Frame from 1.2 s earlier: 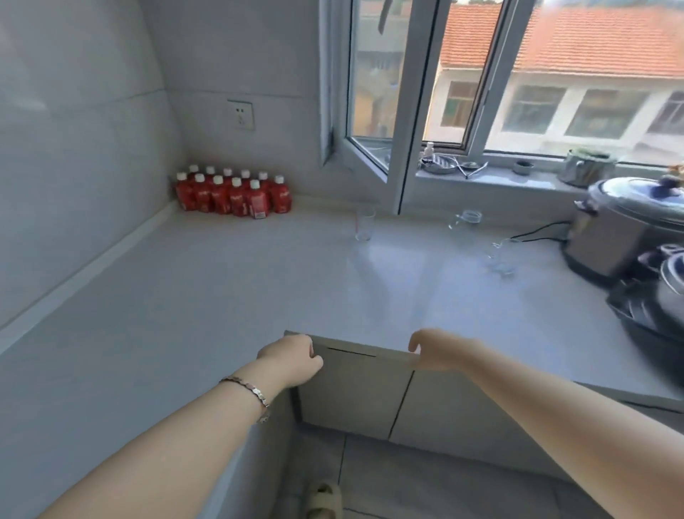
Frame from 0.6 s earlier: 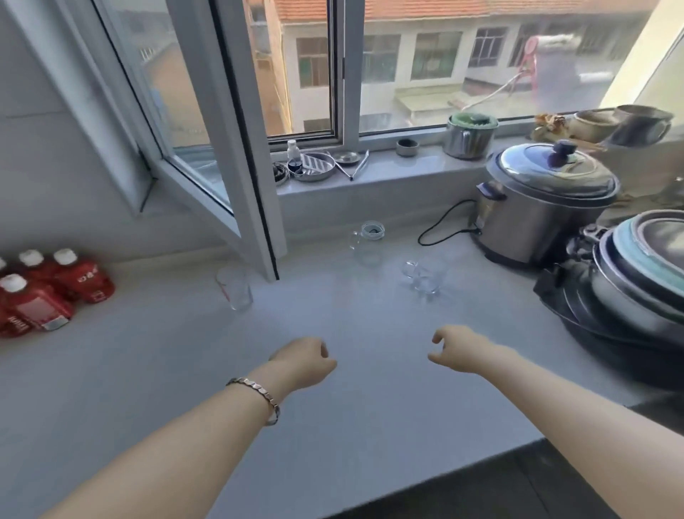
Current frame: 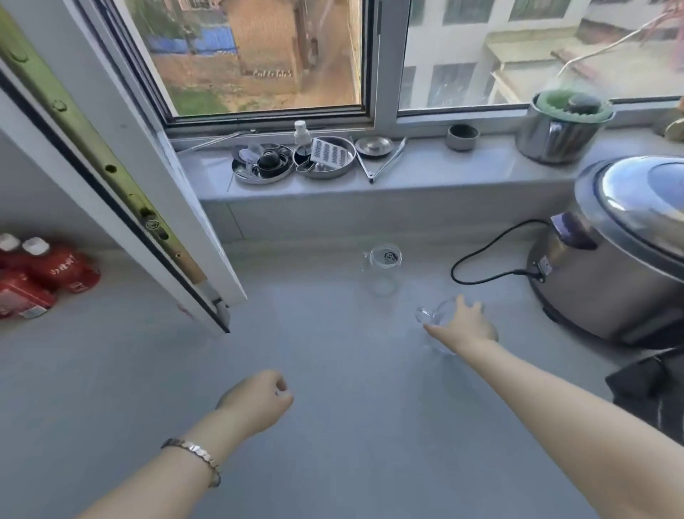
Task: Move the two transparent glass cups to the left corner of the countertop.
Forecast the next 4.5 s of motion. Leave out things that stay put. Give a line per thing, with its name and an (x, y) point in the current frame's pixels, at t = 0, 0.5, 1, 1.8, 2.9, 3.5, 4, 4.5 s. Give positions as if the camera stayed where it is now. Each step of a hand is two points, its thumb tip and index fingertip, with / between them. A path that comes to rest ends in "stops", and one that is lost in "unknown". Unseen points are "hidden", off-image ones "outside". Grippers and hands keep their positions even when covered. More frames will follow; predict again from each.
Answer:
clear glass cup with handle: (445, 324) (454, 290) (450, 305) outside hidden hidden hidden hidden
clear glass jar mug: (384, 269) (384, 269) (377, 288) outside hidden hidden hidden hidden
left hand: (287, 390)/(286, 393) (395, 276)/(383, 227) (396, 298)/(362, 274) unknown
right hand: (423, 322)/(456, 302) (445, 301)/(454, 262) (448, 320)/(441, 276) outside unknown

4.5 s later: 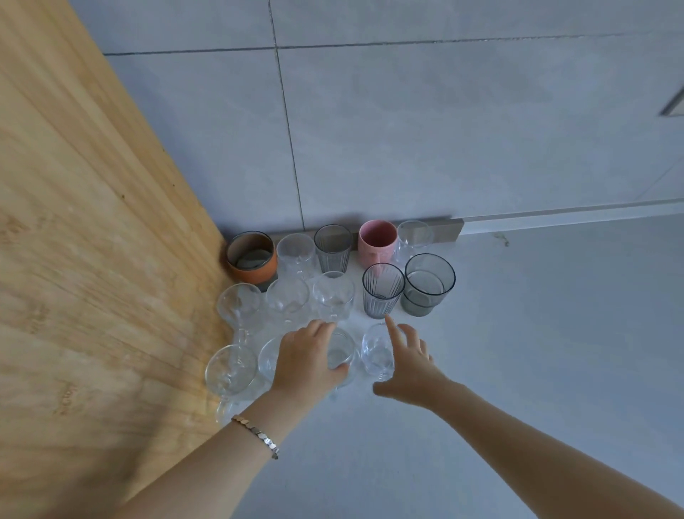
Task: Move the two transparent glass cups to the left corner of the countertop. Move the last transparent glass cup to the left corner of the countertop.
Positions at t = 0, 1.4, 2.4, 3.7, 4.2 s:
clear glass cup with handle: (378, 352) hidden hidden (395, 353) (395, 353)
clear glass jar mug: (339, 354) hidden hidden (351, 366) (351, 366)
clear glass with red markings: outside outside outside outside (515, 389)
left hand: (345, 366)/(334, 330) outside outside outside outside
right hand: (375, 385)/(384, 312) outside outside outside (526, 421)/(497, 358)

